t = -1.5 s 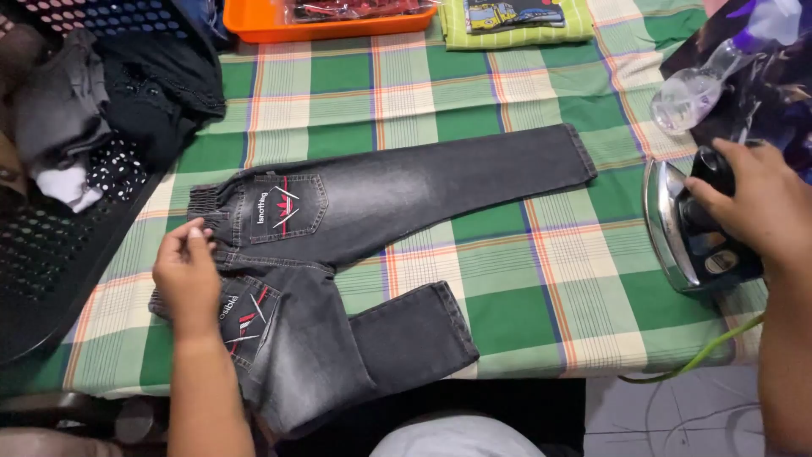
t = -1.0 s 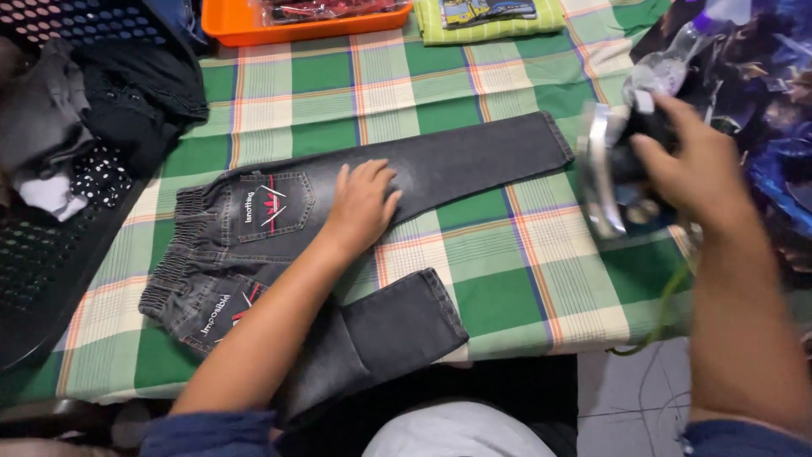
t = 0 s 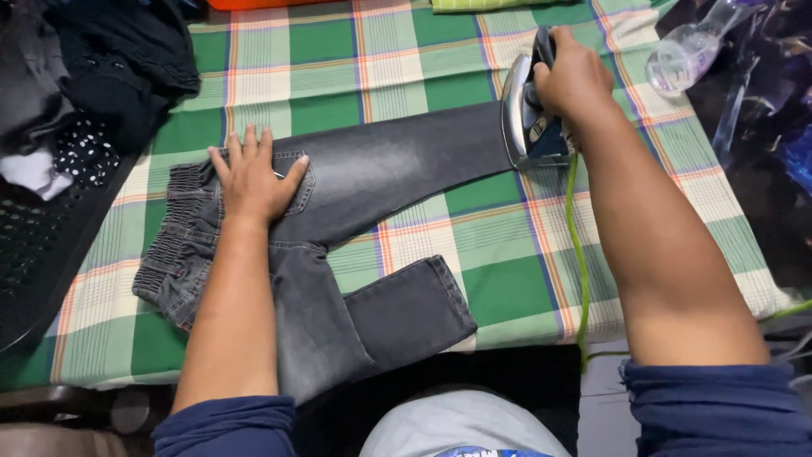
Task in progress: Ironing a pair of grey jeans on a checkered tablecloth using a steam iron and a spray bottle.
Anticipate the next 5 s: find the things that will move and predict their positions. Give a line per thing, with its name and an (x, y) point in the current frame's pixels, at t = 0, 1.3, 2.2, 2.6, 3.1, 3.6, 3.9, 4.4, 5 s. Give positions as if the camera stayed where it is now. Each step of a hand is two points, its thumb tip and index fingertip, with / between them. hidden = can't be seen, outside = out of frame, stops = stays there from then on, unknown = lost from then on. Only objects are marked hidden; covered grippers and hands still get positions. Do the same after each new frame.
steam iron with green cord: (535, 112) (550, 145) (540, 130) (549, 149) (535, 113) (538, 137) (532, 118) (519, 150) (490, 135)
left hand: (306, 158)/(265, 127) (303, 156)/(263, 126) (298, 156)/(263, 128) (293, 157)/(264, 133) stops
right hand: (543, 64)/(555, 37) (556, 102)/(572, 65) (547, 87)/(559, 50) (557, 113)/(566, 75) (546, 74)/(554, 52) (557, 99)/(560, 76) (560, 81)/(553, 46) (522, 128)/(520, 82) (491, 109)/(493, 88)

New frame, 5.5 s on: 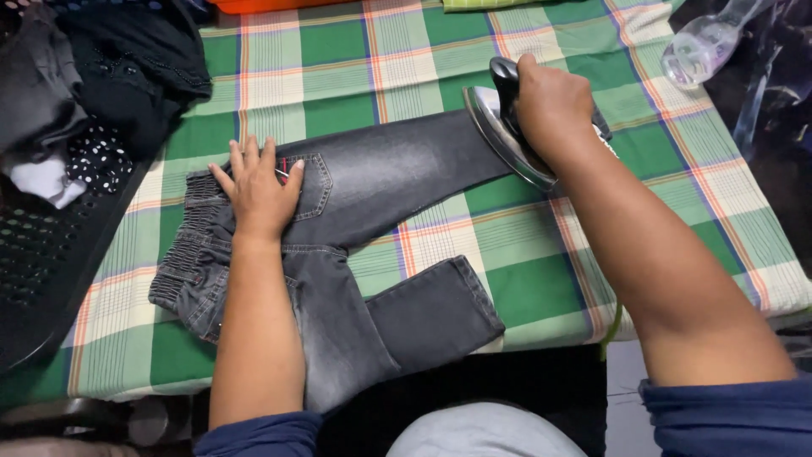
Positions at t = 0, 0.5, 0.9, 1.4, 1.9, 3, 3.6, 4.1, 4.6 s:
steam iron with green cord: (518, 133) (533, 132) (555, 134) (567, 133) (561, 133) (538, 123) (482, 140) (499, 132) (508, 137)
left hand: (300, 165)/(271, 140) (299, 166)/(270, 141) (298, 165)/(269, 141) (294, 164)/(264, 141) (291, 163)/(260, 142) (293, 161)/(262, 139) (353, 169)/(322, 136) (351, 167)/(317, 135) (345, 166)/(310, 136)
right hand: (536, 94)/(531, 82) (515, 82)/(550, 72) (551, 75)/(575, 77) (578, 71)/(611, 42) (570, 78)/(576, 39) (543, 93)/(552, 44) (486, 105)/(478, 92) (519, 88)/(512, 77) (507, 108)/(516, 90)

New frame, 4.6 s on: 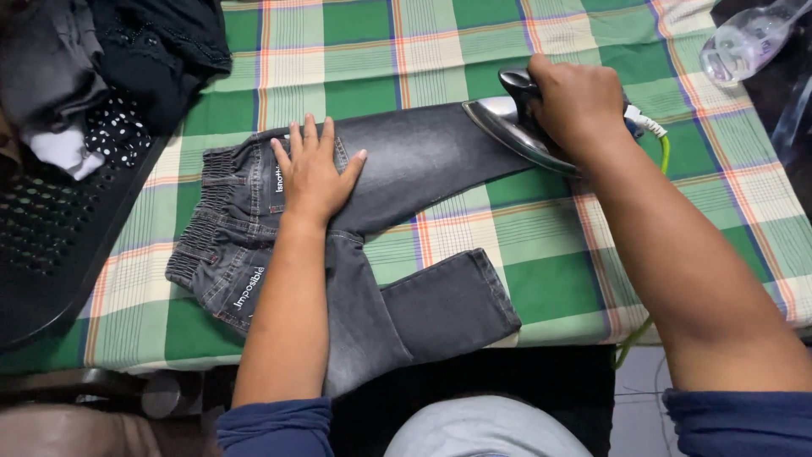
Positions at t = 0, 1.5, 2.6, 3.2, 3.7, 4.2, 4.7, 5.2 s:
steam iron with green cord: (533, 129) (602, 144) (468, 167) (447, 144) (472, 141) (513, 136) (541, 138) (549, 139)
left hand: (364, 152)/(329, 119) (340, 156)/(290, 125) (370, 160)/(347, 125) (369, 154)/(332, 120) (368, 154)/(327, 119) (365, 153)/(325, 120) (365, 154)/(324, 121) (386, 246)/(387, 246)
right hand: (534, 99)/(545, 80) (615, 83)/(626, 37) (462, 141)/(421, 99) (449, 104)/(413, 61) (487, 95)/(454, 47) (520, 88)/(503, 40) (544, 97)/(527, 47) (558, 97)/(544, 42)

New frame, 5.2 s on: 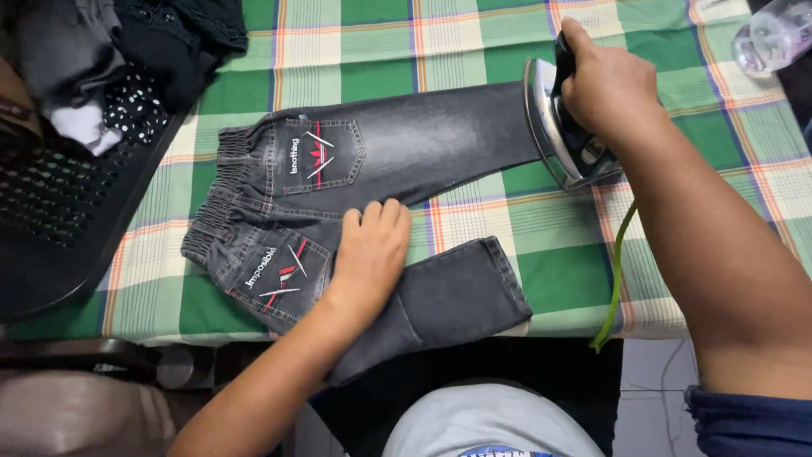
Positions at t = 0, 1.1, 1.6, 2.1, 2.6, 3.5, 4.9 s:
steam iron with green cord: (567, 124) (473, 157) (436, 168) (441, 171) (431, 158) (423, 112) (344, 114)
left hand: (396, 228)/(398, 228) (397, 233)/(391, 215) (343, 214)/(335, 201) (344, 151)/(333, 122) (336, 140)/(296, 109) (335, 139)/(295, 105) (256, 126)/(257, 122)
right hand: (580, 79)/(568, 21) (475, 132)/(460, 110) (420, 148)/(422, 143) (432, 169)/(418, 149) (430, 150)/(414, 128) (416, 79)/(409, 76) (332, 85)/(326, 84)

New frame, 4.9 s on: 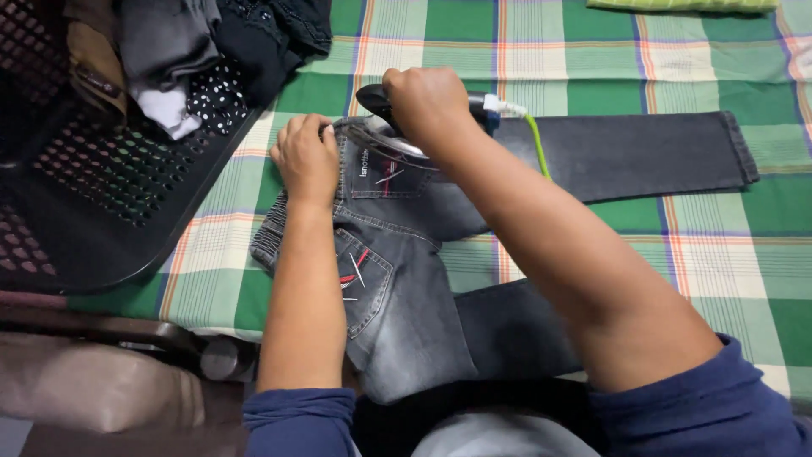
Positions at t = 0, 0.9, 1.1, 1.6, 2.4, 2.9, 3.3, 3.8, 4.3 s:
steam iron with green cord: (416, 129) (427, 143) (426, 147) (421, 165) (426, 191) (416, 189) (423, 167) (420, 148) (432, 137)
right hand: (410, 100)/(403, 98) (415, 123)/(411, 113) (411, 122)/(408, 118) (413, 138)/(407, 136) (417, 175)/(412, 157) (405, 155)/(399, 147) (415, 141)/(408, 138) (421, 121)/(412, 121) (421, 109)/(414, 103)

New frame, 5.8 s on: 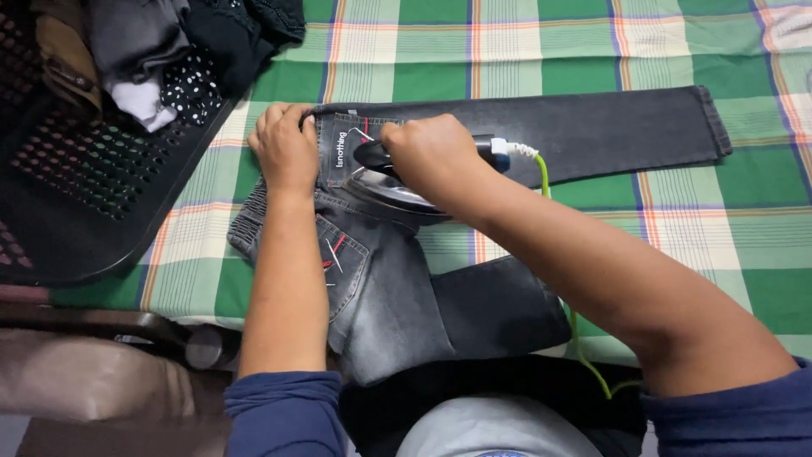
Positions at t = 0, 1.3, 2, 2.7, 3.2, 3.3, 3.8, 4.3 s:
steam iron with green cord: (421, 182) (483, 204) (458, 191) (426, 181) (430, 188) (439, 191) (480, 211) (458, 168)
left hand: (312, 124)/(311, 112) (332, 133)/(300, 105) (375, 144)/(365, 116) (340, 134)/(352, 113) (360, 139)/(362, 120) (361, 140)/(361, 119) (360, 147)/(350, 113) (340, 145)/(343, 114)
right hand: (408, 156)/(401, 144) (476, 188)/(469, 173) (443, 171)/(437, 160) (408, 149)/(400, 148) (418, 170)/(410, 159) (428, 172)/(418, 161) (474, 196)/(468, 181) (448, 153)/(438, 135)

